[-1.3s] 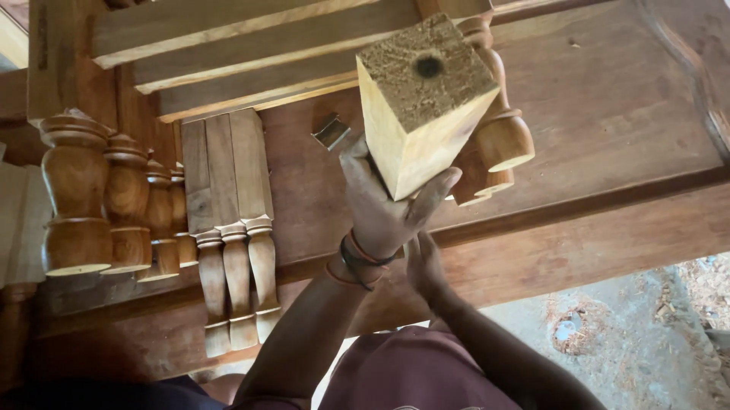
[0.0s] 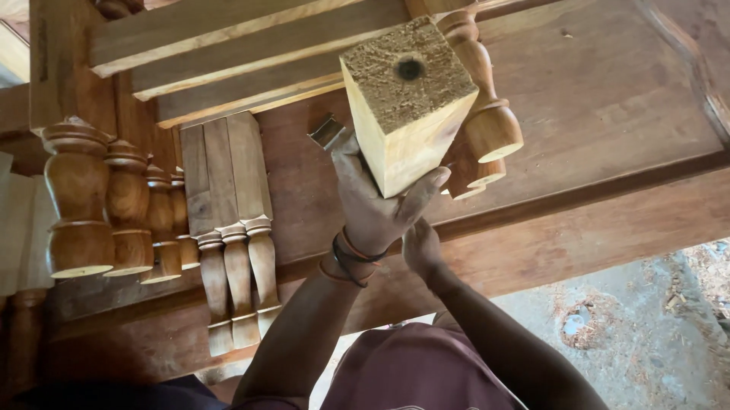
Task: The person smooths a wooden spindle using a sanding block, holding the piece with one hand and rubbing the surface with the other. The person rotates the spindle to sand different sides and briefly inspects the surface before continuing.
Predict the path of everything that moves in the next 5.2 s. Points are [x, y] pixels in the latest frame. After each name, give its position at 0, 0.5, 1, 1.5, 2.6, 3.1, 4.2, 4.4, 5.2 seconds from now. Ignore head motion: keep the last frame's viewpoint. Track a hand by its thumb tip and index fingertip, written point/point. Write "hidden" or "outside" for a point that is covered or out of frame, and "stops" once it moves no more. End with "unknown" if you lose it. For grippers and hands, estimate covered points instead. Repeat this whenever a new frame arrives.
pale wooden spindle with square end: [406, 132] [400, 127] [410, 123] [405, 131] [408, 132] [413, 132] [412, 128] [421, 136] [416, 132]
left hand: [442, 175]/[381, 131] [437, 176]/[377, 130] [442, 177]/[380, 129] [444, 180]/[382, 130] [440, 186]/[387, 128] [438, 184]/[385, 128] [436, 188]/[387, 130] [439, 192]/[389, 130] [441, 192]/[391, 133]
right hand: [409, 221]/[404, 221] [405, 215]/[398, 209] [408, 216]/[401, 213] [411, 236]/[408, 219] [406, 235]/[406, 224] [409, 234]/[403, 223] [405, 215]/[399, 210] [411, 242]/[409, 225] [405, 217]/[401, 218]

